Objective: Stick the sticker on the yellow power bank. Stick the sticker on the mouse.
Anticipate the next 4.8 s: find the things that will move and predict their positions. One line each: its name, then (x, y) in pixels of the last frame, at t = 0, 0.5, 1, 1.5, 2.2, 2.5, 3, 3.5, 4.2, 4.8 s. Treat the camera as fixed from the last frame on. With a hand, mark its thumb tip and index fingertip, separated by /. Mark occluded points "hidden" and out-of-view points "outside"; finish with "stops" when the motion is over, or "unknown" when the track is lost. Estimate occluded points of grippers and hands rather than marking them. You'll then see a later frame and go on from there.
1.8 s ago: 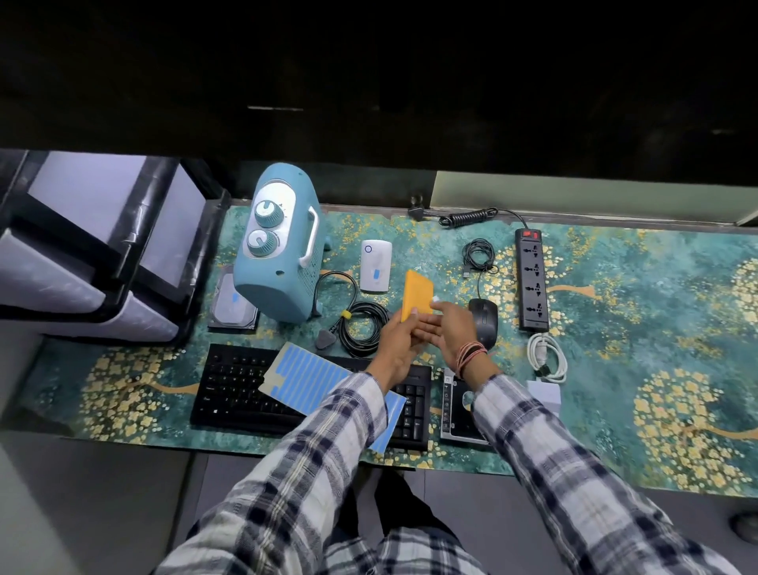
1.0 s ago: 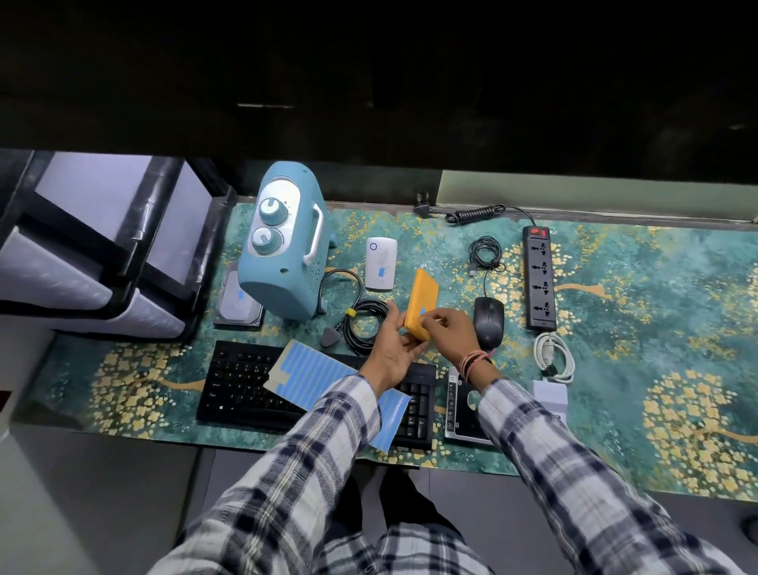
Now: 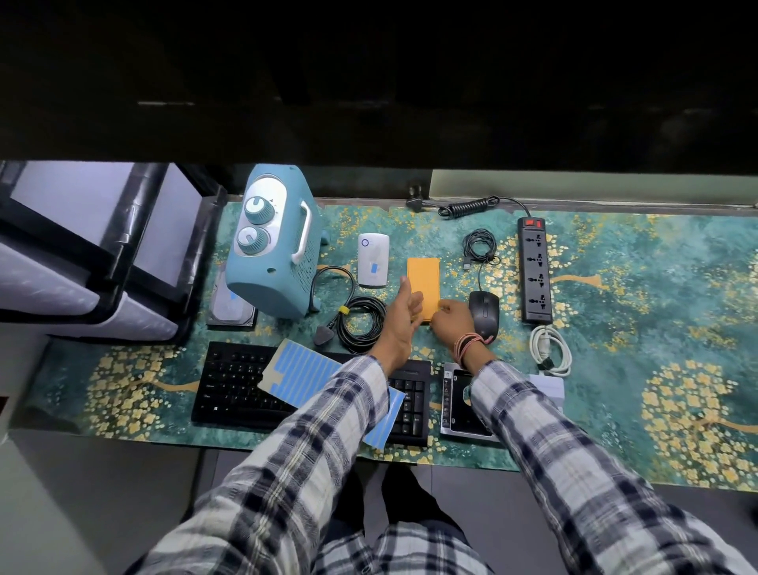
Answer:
small blue sticker: hidden hidden hidden hidden hidden hidden hidden hidden (304, 351) (464, 322)
left hand: (406, 278)/(418, 296) (404, 291)/(421, 303) (380, 299)/(392, 312) (271, 362)/(271, 352) (277, 384)/(274, 372) (272, 383)/(264, 367) (275, 379)/(265, 362) (280, 378)/(268, 359) (268, 380)/(255, 365) (408, 344)/(406, 330)
right hand: (439, 320)/(435, 320) (438, 324)/(441, 319) (425, 321)/(430, 312) (339, 362)/(334, 362) (324, 379)/(319, 368) (309, 370)/(303, 363) (274, 371)/(281, 366) (278, 366)/(283, 368) (310, 354)/(306, 356) (467, 328)/(465, 330)

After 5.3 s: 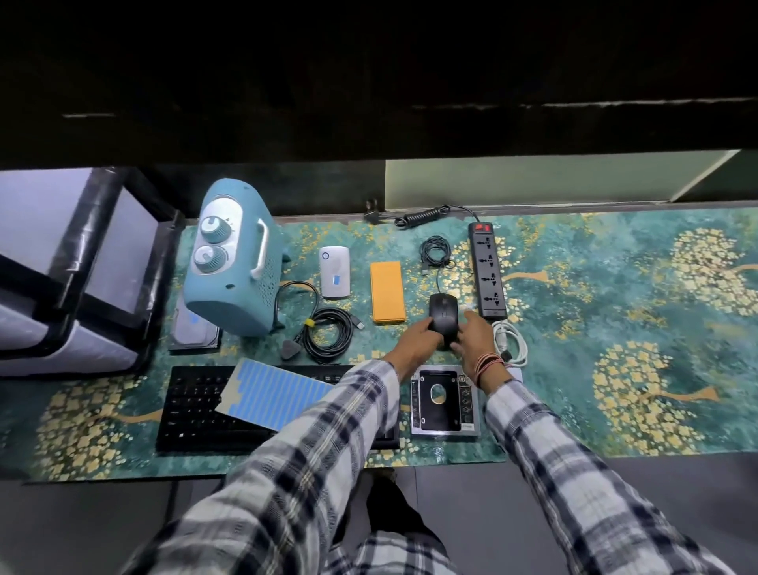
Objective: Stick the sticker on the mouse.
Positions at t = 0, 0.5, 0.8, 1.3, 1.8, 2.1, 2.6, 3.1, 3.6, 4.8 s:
black wired mouse: (443, 318) (420, 309) (420, 310) (419, 309) (434, 313) stops
small blue sticker: (467, 311) (447, 314) (432, 314) (425, 318) hidden hidden hidden hidden hidden hidden
left hand: (440, 345)/(449, 332) (414, 322)/(417, 326) (416, 323)/(421, 323) (414, 323)/(420, 324) (405, 305)/(422, 323) (417, 307)/(422, 323) (393, 310)/(403, 326) (258, 371)/(260, 362) (234, 406)/(224, 387) (253, 394)/(256, 377)
right hand: (464, 314)/(454, 313) (446, 316)/(442, 314) (438, 315)/(434, 318) (434, 322)/(423, 318) (444, 324)/(440, 319) (453, 332)/(451, 329) (443, 327)/(434, 332) (319, 358)/(319, 363) (276, 397)/(275, 390) (260, 376)/(263, 377)

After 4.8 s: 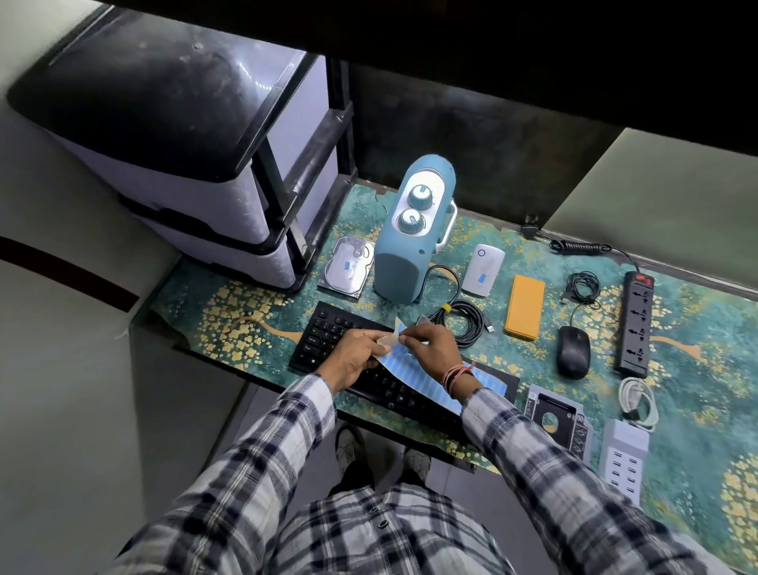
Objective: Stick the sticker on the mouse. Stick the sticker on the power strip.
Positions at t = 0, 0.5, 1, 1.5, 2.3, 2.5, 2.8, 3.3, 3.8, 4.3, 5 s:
black power strip: (635, 324) (635, 324) (635, 324) (635, 324) (635, 324) (633, 319) (614, 312) stops
blue sticker sheet: (436, 376) (443, 371) (418, 384) (444, 359) stops
small blue sticker: hidden hidden (417, 333) (505, 344) (657, 355) (668, 351) (658, 343) (646, 345) (633, 347) (640, 352) (631, 346)
left hand: (389, 351)/(396, 338) (390, 355)/(396, 341) (373, 353)/(372, 342) (443, 337)/(446, 328) (639, 383)/(650, 382) (642, 379)/(655, 376) (623, 360)/(613, 350) (620, 354)/(630, 358) (616, 351)/(629, 354) (617, 353)/(610, 341) (634, 345)/(629, 344)
right hand: (401, 338)/(401, 340) (402, 340)/(400, 343) (424, 335)/(420, 342) (505, 344)/(499, 353) (664, 361)/(652, 365) (671, 364)/(663, 361) (658, 349)/(653, 348) (666, 348)/(650, 351) (637, 351)/(633, 347) (651, 353)/(647, 350) (636, 350)/(630, 348)

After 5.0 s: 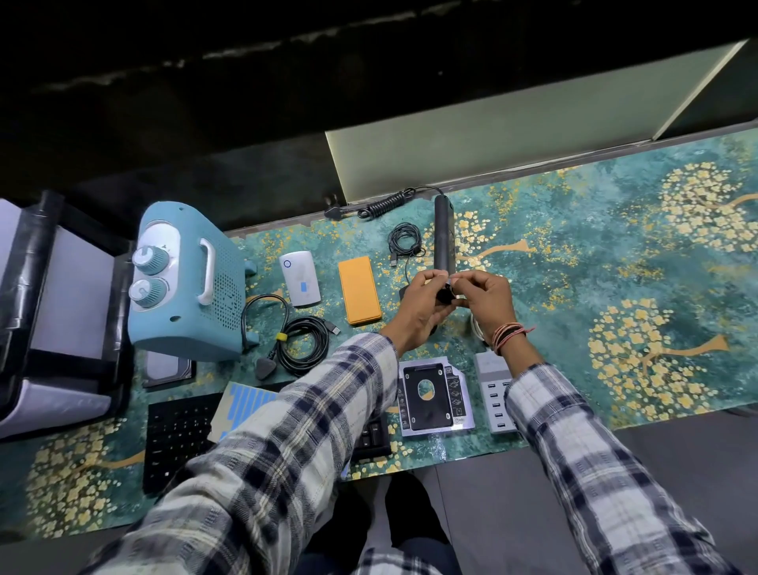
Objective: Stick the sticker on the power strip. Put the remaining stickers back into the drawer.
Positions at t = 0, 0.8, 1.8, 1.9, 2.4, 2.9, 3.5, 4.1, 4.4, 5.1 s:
black power strip: (444, 250) (445, 250) (443, 251) (443, 251) (450, 249) (455, 252) stops
blue sticker sheet: (250, 408) (250, 408) (250, 408) (250, 408) (250, 408) (250, 408) (250, 408) (250, 408) (250, 451) (189, 484)
left hand: (449, 281)/(447, 281) (446, 292)/(450, 286) (441, 292)/(443, 283) (441, 294)/(439, 282) (440, 298)/(446, 283) (450, 317)/(462, 306) (456, 314)/(459, 304) (252, 399)/(265, 399) (226, 432)/(240, 431) (67, 461)/(73, 459)
right hand: (455, 284)/(451, 283) (474, 279)/(468, 290) (467, 293)/(453, 282) (467, 298)/(451, 285) (456, 279)/(461, 276) (480, 289)/(474, 282) (484, 299)/(476, 283) (307, 392)/(314, 397) (274, 421)/(286, 397) (255, 422)/(243, 422)

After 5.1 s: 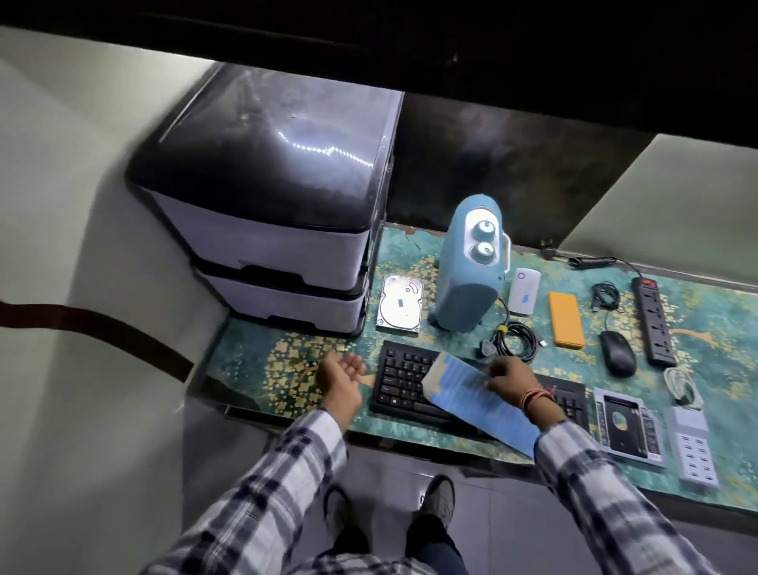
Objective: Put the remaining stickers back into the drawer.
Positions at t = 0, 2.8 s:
blue sticker sheet: (483, 405) (221, 297)
lavender plastic drawer: (287, 307) (263, 327)
left hand: (340, 354)/(350, 355) (263, 347)/(266, 339)
right hand: (488, 386)/(489, 381) (276, 337)/(286, 327)

